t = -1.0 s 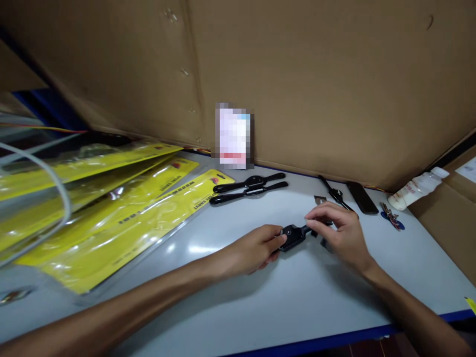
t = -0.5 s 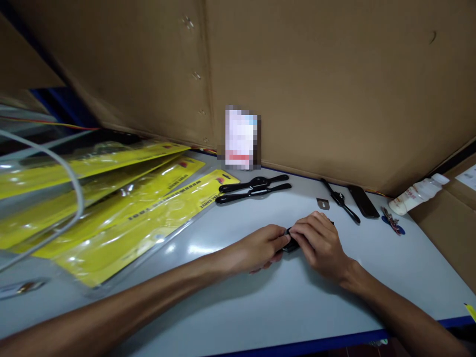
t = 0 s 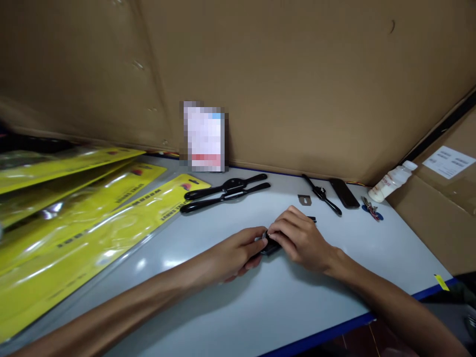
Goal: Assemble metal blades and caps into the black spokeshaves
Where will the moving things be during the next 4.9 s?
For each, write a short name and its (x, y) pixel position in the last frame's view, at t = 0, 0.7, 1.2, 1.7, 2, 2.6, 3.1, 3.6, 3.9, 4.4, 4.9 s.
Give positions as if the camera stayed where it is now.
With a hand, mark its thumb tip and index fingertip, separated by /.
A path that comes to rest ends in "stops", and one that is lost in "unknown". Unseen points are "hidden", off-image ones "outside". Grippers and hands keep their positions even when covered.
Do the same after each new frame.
left hand: (279, 241)/(268, 248) (278, 243)/(276, 246) (272, 245)/(273, 250) (273, 244)/(270, 249) (272, 244)/(277, 247) (270, 245)/(282, 240) (270, 246)/(281, 237) (269, 247)/(281, 236) (269, 247)/(282, 239) (272, 248)/(284, 242) (276, 243)/(277, 237)
right hand: (272, 232)/(268, 238) (277, 234)/(274, 239) (270, 232)/(278, 243) (272, 237)/(277, 251) (271, 235)/(275, 242) (276, 233)/(284, 249) (272, 241)/(276, 254) (277, 234)/(284, 251) (277, 233)/(285, 251) (277, 236)/(271, 242) (277, 230)/(279, 238)

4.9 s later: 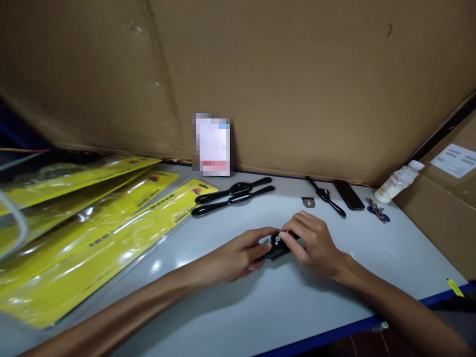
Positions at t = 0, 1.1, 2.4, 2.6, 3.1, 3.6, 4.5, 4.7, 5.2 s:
black spokeshave: (278, 247) (284, 251) (316, 198) stops
black spokeshave: (239, 197) (239, 197) (260, 222) (259, 222) (265, 218) (266, 217) (282, 263) (279, 258) (285, 217)
slotted metal blade: (308, 202) (308, 202) (308, 202) (308, 202) (300, 213) (307, 204) (278, 249) (277, 253) (280, 216)
left hand: (281, 244)/(282, 238) (278, 227)/(287, 228) (260, 226)/(255, 222) (257, 227)/(252, 231) (267, 215)/(260, 227) (266, 213)/(264, 228) (282, 266)/(261, 271) (283, 260)/(261, 273) (258, 206)/(255, 212)
right hand: (281, 232)/(283, 239) (288, 233)/(304, 250) (311, 226)/(311, 225) (320, 223)/(323, 223) (298, 219)/(299, 211) (304, 207)/(308, 204) (277, 247)/(275, 247) (278, 264)/(279, 262) (279, 218)/(284, 219)

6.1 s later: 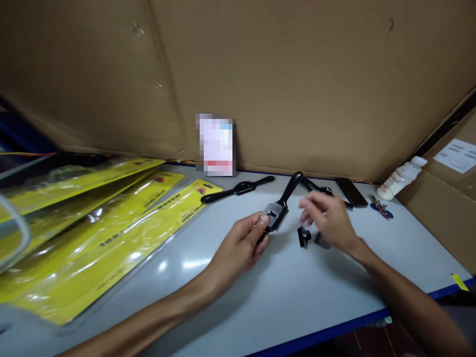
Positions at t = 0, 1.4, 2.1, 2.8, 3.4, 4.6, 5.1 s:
black spokeshave: (274, 215) (273, 221) (276, 223) (285, 242) stops
slotted metal blade: (273, 212) (272, 218) (275, 220) (281, 243) hidden hidden hidden
black spokeshave cap: (322, 219) (322, 219) (321, 222) (289, 235) (286, 238) stops
small silver thumbscrew: hidden hidden (320, 211) (320, 211) (320, 211) (320, 199) (291, 229)
left hand: (280, 215)/(266, 234) (277, 219)/(263, 239) (276, 221)/(265, 239) (289, 236)/(278, 253) (292, 236)/(272, 260) stops
right hand: (298, 201)/(302, 215) (336, 210)/(326, 211) (321, 219)/(318, 214) (292, 231)/(287, 235) (284, 230)/(286, 235) (322, 203)/(325, 206) (297, 229)/(299, 234)

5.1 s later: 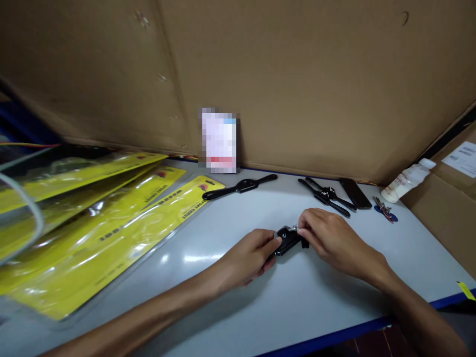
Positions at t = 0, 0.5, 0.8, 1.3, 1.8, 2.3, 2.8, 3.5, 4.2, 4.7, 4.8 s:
black spokeshave: (287, 240) (285, 242) (283, 241) (282, 243) (284, 245) (286, 246) stops
small silver thumbscrew: (293, 229) (284, 233) (283, 235) (279, 235) (282, 237) (286, 240) hidden hidden (283, 241) stops
left hand: (291, 238)/(273, 257) (292, 238)/(275, 258) (292, 236)/(273, 256) (291, 237)/(273, 256) (286, 240)/(286, 244) (290, 243)/(291, 249) (287, 246)/(293, 247) (284, 244)/(293, 246) (287, 245)/(295, 243) stops
right hand: (300, 230)/(301, 235) (299, 235)/(291, 242) (300, 235)/(290, 242) (284, 235)/(282, 242) (285, 234)/(281, 240) (284, 229)/(285, 239) (282, 234)/(291, 244) (284, 233)/(287, 243) (284, 237)/(292, 251) (281, 242)/(286, 255) (283, 236)/(285, 247)

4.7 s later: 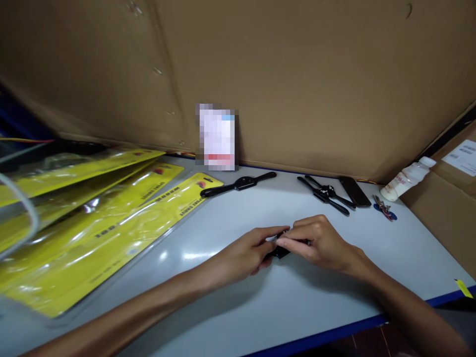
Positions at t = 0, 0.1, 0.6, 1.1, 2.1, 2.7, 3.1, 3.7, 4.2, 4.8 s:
black spokeshave: (282, 247) (283, 247) (285, 246) (282, 248) (287, 245) (289, 247) (285, 250) (307, 202) (311, 199) (313, 200)
black spokeshave: (245, 182) (245, 182) (245, 182) (245, 182) (245, 182) (245, 182) (245, 182) (245, 182) (252, 190) (255, 214)
left hand: (287, 241)/(295, 239) (285, 242)/(294, 239) (285, 245)/(294, 245) (287, 244)/(296, 242) (288, 244)/(293, 239) (288, 245)/(296, 246) (290, 248)/(290, 258) (253, 199)/(253, 187) (252, 205)/(248, 196) (256, 221)/(239, 227)
right hand: (279, 240)/(284, 253) (281, 234)/(283, 245) (283, 232)/(293, 248) (280, 239)/(286, 253) (297, 222)/(299, 230) (289, 243)/(281, 235) (281, 247)/(285, 243) (313, 191)/(318, 210) (321, 201)/(319, 203) (323, 246)/(335, 235)

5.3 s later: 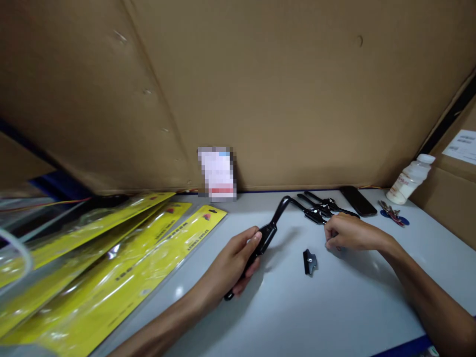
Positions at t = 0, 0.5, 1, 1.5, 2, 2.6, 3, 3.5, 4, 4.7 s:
black spokeshave: (264, 238) (272, 240) (268, 240) (275, 249) (275, 248) (276, 247) (274, 247) (273, 247) (277, 247) (282, 267)
slotted metal blade: (328, 238) (287, 249) (285, 245) (273, 247) (273, 245) (275, 245) (272, 245) (272, 244) (275, 244) hidden
black spokeshave cap: (309, 262) (309, 262) (309, 262) (309, 262) (309, 262) (308, 260) (305, 248) (305, 246) (309, 234) (283, 258)
left hand: (269, 230)/(259, 249) (276, 234)/(273, 254) (272, 232)/(271, 252) (283, 244)/(283, 263) (283, 245)/(273, 265) (281, 245)/(275, 265) (282, 245)/(270, 263) (281, 244)/(271, 262) (284, 246)/(273, 262) (291, 261)/(283, 278)
right hand: (330, 246)/(332, 247) (287, 244)/(299, 243) (288, 241)/(300, 243) (283, 249)/(294, 250) (305, 222)/(308, 230) (304, 281)/(307, 255) (304, 265)/(304, 254) (306, 252)/(308, 248) (302, 236)/(312, 234) (286, 265)/(277, 260)

